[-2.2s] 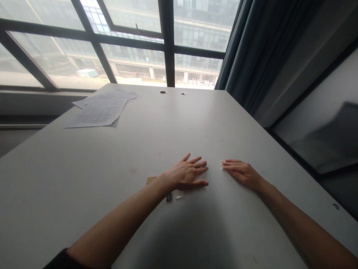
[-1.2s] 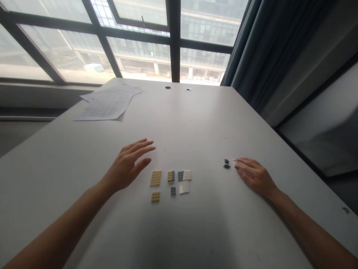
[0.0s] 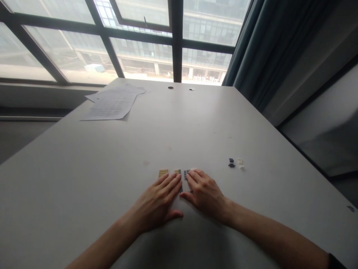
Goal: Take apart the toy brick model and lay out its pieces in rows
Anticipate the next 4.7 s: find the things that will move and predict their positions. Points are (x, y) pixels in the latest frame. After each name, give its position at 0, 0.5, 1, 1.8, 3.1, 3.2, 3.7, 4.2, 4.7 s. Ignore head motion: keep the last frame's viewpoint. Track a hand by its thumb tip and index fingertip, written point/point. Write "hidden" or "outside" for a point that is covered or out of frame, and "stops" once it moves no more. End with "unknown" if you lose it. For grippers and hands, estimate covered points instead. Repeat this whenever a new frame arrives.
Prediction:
tan and gray brick block: (178, 173) (179, 172) (215, 173) (234, 176) stops
gray and white brick block: (188, 173) (189, 173) (232, 174) (246, 177) stops
flat white tile: (192, 186) (192, 186) (192, 186) (192, 186) (192, 186) (191, 186) (189, 185) (202, 189) hidden
left hand: (183, 217)/(184, 184) (184, 213)/(186, 182) (229, 217)/(222, 185) (176, 205)/(181, 175) (238, 220)/(231, 177) (223, 223)/(219, 175) (179, 252)/(183, 196) (195, 261)/(199, 200) (251, 247)/(243, 196)
right hand: (180, 195)/(184, 178) (179, 198)/(183, 178) (230, 192)/(227, 178) (251, 188)/(247, 177) (254, 186)/(251, 178) (254, 188)/(250, 179) (187, 215)/(184, 189) (198, 223)/(197, 194) (250, 214)/(245, 193)

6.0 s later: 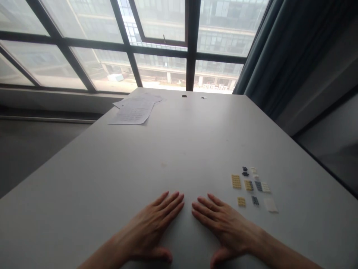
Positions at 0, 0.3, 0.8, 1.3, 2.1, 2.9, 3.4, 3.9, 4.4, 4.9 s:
long tan brick plates: (236, 182) (236, 182) (236, 182) (159, 173) (127, 172) (137, 167) (149, 167) (140, 170) stops
tan and gray brick block: (249, 185) (249, 185) (248, 185) (165, 174) hidden hidden hidden (147, 165) stops
small black bricks: (245, 171) (245, 171) (202, 167) (156, 162) (133, 156) hidden hidden (146, 151) stops
left hand: (173, 259)/(186, 204) (173, 261)/(186, 205) (200, 236)/(203, 186) (165, 192)/(156, 162) (122, 147)/(118, 143) (149, 169)/(145, 152) (159, 168)/(160, 154) (139, 156)/(138, 147) (184, 227)/(190, 181) (184, 218)/(190, 186)
right hand: outside/(193, 213) (212, 266)/(194, 214) (238, 201)/(241, 169) (162, 186)/(162, 158) (124, 183)/(137, 153) (147, 164)/(146, 155) (160, 165)/(157, 156) (205, 155)/(199, 152) (210, 230)/(200, 184) (206, 219)/(199, 190)

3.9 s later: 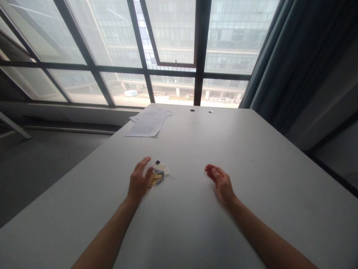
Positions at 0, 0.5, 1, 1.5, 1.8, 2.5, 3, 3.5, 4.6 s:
long tan brick plates: (153, 182) (153, 182) (153, 182) (168, 180) (176, 180) (193, 178) (190, 175) (184, 179) (198, 188)
short tan bricks: hidden hidden hidden hidden hidden (194, 188) hidden hidden (200, 174)
tan and gray brick block: (158, 176) (158, 176) (158, 176) (174, 178) (182, 178) (201, 180) hidden hidden (201, 172)
small black bricks: (158, 162) (158, 162) (158, 162) (186, 167) (201, 170) (193, 169) (193, 165) stops
left hand: (151, 167)/(151, 158) (193, 245)/(199, 195) (193, 235)/(199, 200) (179, 174)/(178, 163) (201, 171)/(204, 164) (191, 184)/(190, 174) (186, 178)/(188, 172) (187, 184)/(181, 177) (189, 193)/(192, 193)
right hand: (214, 168)/(208, 165) (221, 252)/(209, 199) (216, 238)/(207, 205) (195, 206)/(199, 179) (196, 193)/(204, 170) (196, 190)/(202, 168) (192, 180)/(197, 162) (196, 181)/(197, 165) (205, 189)/(198, 189)

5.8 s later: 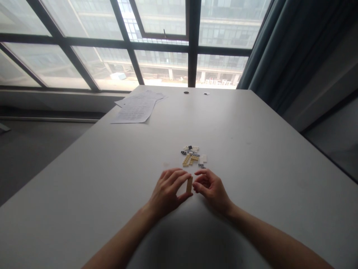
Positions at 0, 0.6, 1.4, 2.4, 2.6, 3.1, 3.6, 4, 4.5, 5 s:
long tan brick plates: (190, 185) (176, 180) (173, 178) (173, 180) (173, 180) (176, 180) stops
left hand: (190, 190)/(190, 176) (177, 187)/(176, 173) (175, 187)/(175, 173) (172, 177)/(173, 169) (173, 188)/(175, 172) (175, 187)/(177, 173) (175, 180)/(176, 167) (182, 164)/(188, 162) (179, 166)/(178, 164) (184, 168)/(182, 157)
right hand: (194, 184)/(196, 176) (188, 160)/(186, 159) (183, 162)/(186, 156) (186, 186)/(184, 174) (180, 188)/(179, 175) (179, 187)/(177, 174) (195, 174)/(194, 163) (208, 178)/(206, 171) stops

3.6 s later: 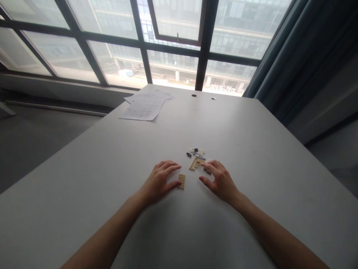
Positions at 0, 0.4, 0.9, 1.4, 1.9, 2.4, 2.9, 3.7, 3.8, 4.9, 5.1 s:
left hand: (180, 181)/(182, 168) (188, 166)/(194, 164) (185, 168)/(184, 165) (190, 170)/(188, 159) (179, 148)/(192, 150) (190, 191)/(192, 175) (180, 192)/(180, 169) (181, 189)/(182, 175) stops
right hand: (201, 177)/(200, 165) (214, 183)/(212, 175) (215, 182)/(212, 177) (215, 183)/(212, 177) (215, 181)/(212, 176) (214, 183)/(211, 177) (187, 189)/(188, 175) (186, 188)/(187, 175) (185, 188)/(187, 175) (194, 168)/(190, 169) (196, 168)/(192, 165)

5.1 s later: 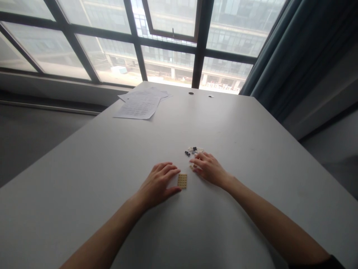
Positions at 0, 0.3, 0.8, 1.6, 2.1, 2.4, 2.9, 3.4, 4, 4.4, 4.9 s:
short tan bricks: hidden (196, 163) (196, 163) (199, 185) (200, 184) (200, 185) (196, 184) stops
tan and gray brick block: (200, 159) (200, 159) (200, 159) (200, 159) (200, 159) (200, 159) (200, 159) (200, 159) (201, 158) (197, 163) (197, 176)
left hand: (180, 189)/(181, 172) (180, 189)/(181, 172) (180, 189)/(181, 172) (188, 174)/(184, 164) (195, 169)/(194, 168) (185, 166)/(187, 166) (190, 185)/(191, 184) (193, 185)/(194, 181) (185, 174)/(186, 169) (190, 177)/(191, 165) (196, 181)/(197, 172)
right hand: (195, 167)/(190, 164) (197, 165)/(196, 161) (196, 165)/(196, 163) (201, 188)/(198, 184) (200, 187)/(198, 184) (199, 187)/(198, 183) (196, 186)/(195, 184) (196, 185)/(193, 181) (203, 161)/(202, 158) (198, 164)/(198, 166) (200, 180)/(200, 179)

